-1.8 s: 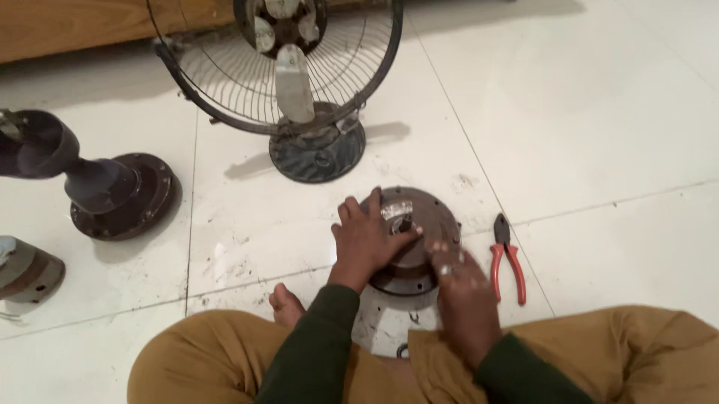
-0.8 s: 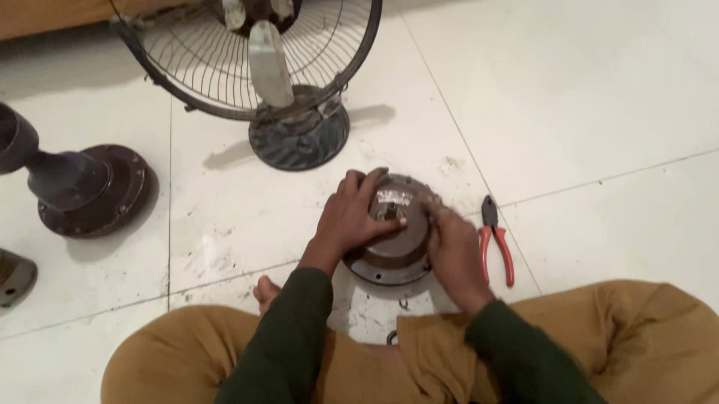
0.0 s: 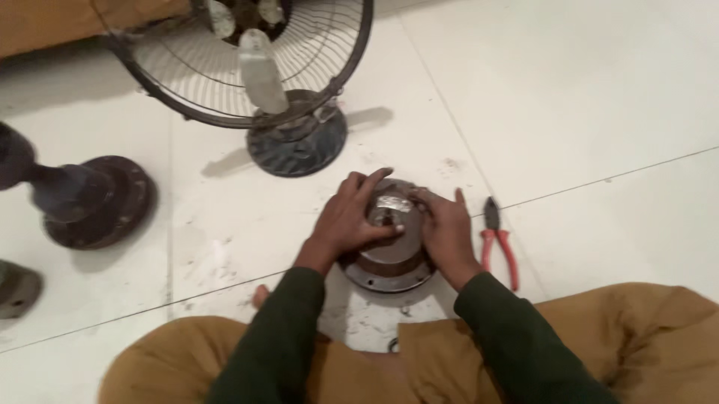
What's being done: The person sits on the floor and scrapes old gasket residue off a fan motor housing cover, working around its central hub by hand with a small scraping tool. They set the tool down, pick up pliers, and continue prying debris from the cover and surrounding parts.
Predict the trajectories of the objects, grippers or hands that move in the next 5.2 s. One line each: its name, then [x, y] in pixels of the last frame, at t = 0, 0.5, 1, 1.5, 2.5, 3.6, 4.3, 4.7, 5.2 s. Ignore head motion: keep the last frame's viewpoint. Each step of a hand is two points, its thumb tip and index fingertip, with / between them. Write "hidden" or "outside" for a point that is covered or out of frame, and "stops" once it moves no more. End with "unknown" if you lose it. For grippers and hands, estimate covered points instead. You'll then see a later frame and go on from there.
round brown fan motor housing: [389, 233] [388, 231] [388, 230] [390, 224] [394, 215] [389, 217] [378, 218] stops
small brown sandpaper scraper: [413, 195] [408, 190] [410, 188] [425, 197] [432, 224] [482, 192] [472, 191] [462, 192] [461, 193]
left hand: [400, 234]/[388, 169] [400, 231]/[384, 162] [400, 229]/[384, 159] [401, 222]/[383, 155] [405, 214]/[379, 152] [321, 186]/[313, 190] [338, 196]/[323, 192] [353, 236]/[322, 216] [341, 248]/[350, 243]
right hand: [430, 211]/[414, 195] [426, 204]/[414, 192] [425, 197]/[410, 185] [435, 205]/[428, 196] [446, 236]/[431, 217] [494, 208]/[488, 191] [484, 203]/[477, 189] [475, 204]/[469, 189] [475, 204]/[469, 191]

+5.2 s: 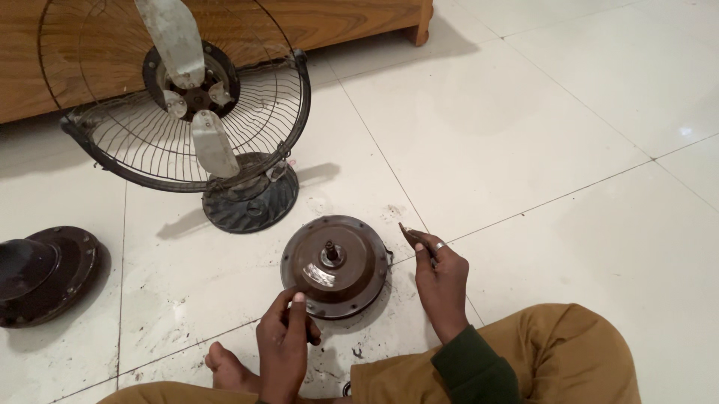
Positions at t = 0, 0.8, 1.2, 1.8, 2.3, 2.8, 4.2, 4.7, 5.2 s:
round brown fan motor housing: [335, 266] [336, 264] [339, 264] [342, 264] [351, 262] [354, 261] [361, 256] stops
small brown sandpaper scraper: [407, 235] [346, 271] [371, 256] [372, 251] [356, 277] [371, 258] [381, 238] [372, 238] [374, 231]
left hand: [300, 297]/[310, 292] [303, 253]/[289, 238] [300, 253]/[290, 239] [304, 251]/[294, 238] [312, 250]/[299, 237] [317, 248]/[305, 234] [329, 247]/[311, 234] stops
right hand: [419, 244]/[413, 232] [371, 294]/[349, 273] [385, 288]/[374, 270] [382, 288]/[372, 262] [375, 292]/[363, 273] [388, 278]/[371, 253] [389, 243]/[379, 227] [385, 251]/[370, 233] [385, 240]/[373, 225]

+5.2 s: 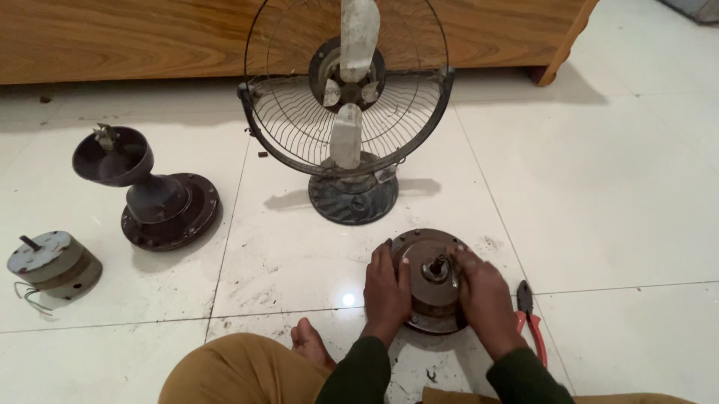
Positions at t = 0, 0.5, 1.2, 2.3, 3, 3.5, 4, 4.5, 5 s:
small brown sandpaper scraper: [454, 258] [453, 270] [446, 273] [452, 273] [464, 271] [459, 273] [460, 276] [469, 263] [457, 275]
left hand: [405, 260]/[389, 241] [404, 258]/[389, 239] [403, 260]/[388, 241] [407, 259]/[392, 241] [406, 259]/[394, 242] [407, 257]/[393, 243] [418, 252]/[400, 247] stops
right hand: [464, 270]/[454, 252] [462, 277]/[453, 260] [453, 286]/[447, 269] [464, 296]/[455, 275] [472, 290]/[464, 261] [470, 289]/[460, 263] [472, 300]/[460, 271] [481, 282]/[470, 257] [473, 305]/[456, 273]

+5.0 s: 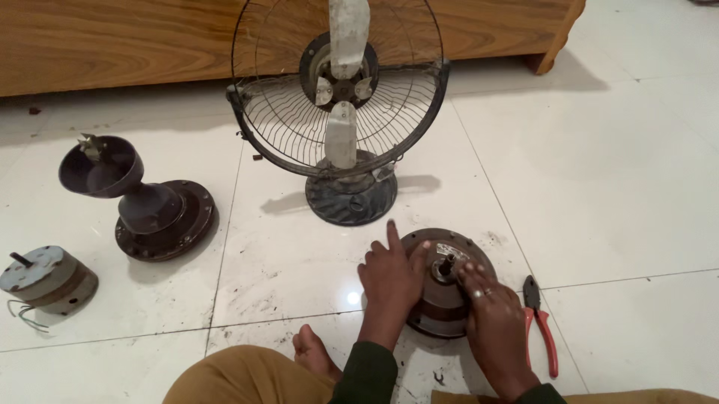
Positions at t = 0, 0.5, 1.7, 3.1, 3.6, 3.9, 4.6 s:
round brown fan motor housing: [444, 281] [442, 283] [439, 292] [431, 291] [428, 289] [428, 286] [429, 276]
small brown sandpaper scraper: [461, 272] [457, 280] [469, 298] [458, 292] [460, 280] [455, 293] [457, 280]
left hand: [426, 250]/[390, 230] [422, 253]/[393, 235] [431, 261]/[410, 237] [437, 324]/[411, 238] [419, 333]/[408, 241] [418, 328]/[408, 237] [435, 317]/[400, 235]
right hand: [478, 301]/[460, 270] [476, 312]/[458, 278] [488, 324]/[468, 289] [475, 323]/[464, 285] [474, 313]/[460, 278] [469, 322]/[457, 287] [469, 304]/[457, 279]

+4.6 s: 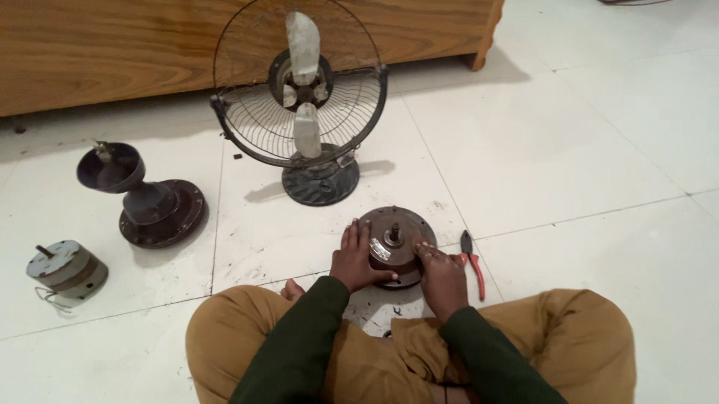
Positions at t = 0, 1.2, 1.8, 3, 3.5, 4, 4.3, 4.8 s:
small brown sandpaper scraper: [418, 247] [414, 249] [412, 253] [417, 250] [408, 260] [418, 253] [421, 252] [414, 254]
left hand: [402, 279]/[368, 214] [399, 284]/[365, 228] [396, 285]/[363, 229] [389, 286]/[357, 231] [393, 287]/[360, 230] [393, 286]/[362, 231] [390, 282]/[362, 236] [389, 255]/[365, 224]

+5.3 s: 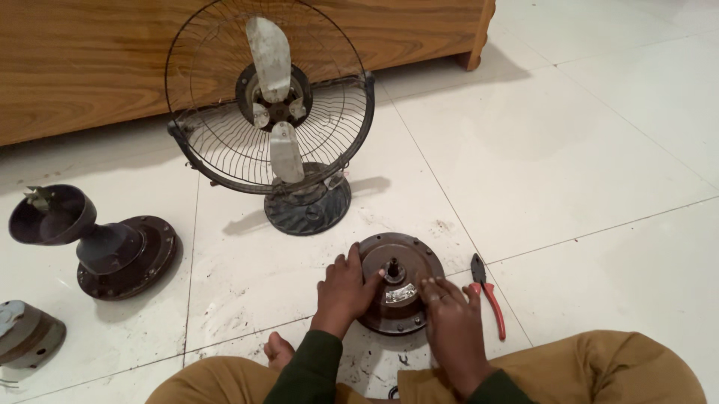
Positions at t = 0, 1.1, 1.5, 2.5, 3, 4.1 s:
small brown sandpaper scraper: [424, 285] [427, 280] [409, 295] [405, 296] [421, 287] [408, 296]
left hand: [383, 272]/[354, 243] [378, 267]/[364, 239] [370, 267]/[349, 244] [354, 259]/[332, 252] [357, 265]/[336, 254] [359, 261]/[335, 248]
right hand: [434, 301]/[426, 276] [433, 279]/[441, 267] [424, 287]/[430, 278] [420, 288]/[422, 273] [427, 286]/[427, 276] [423, 289]/[423, 280]

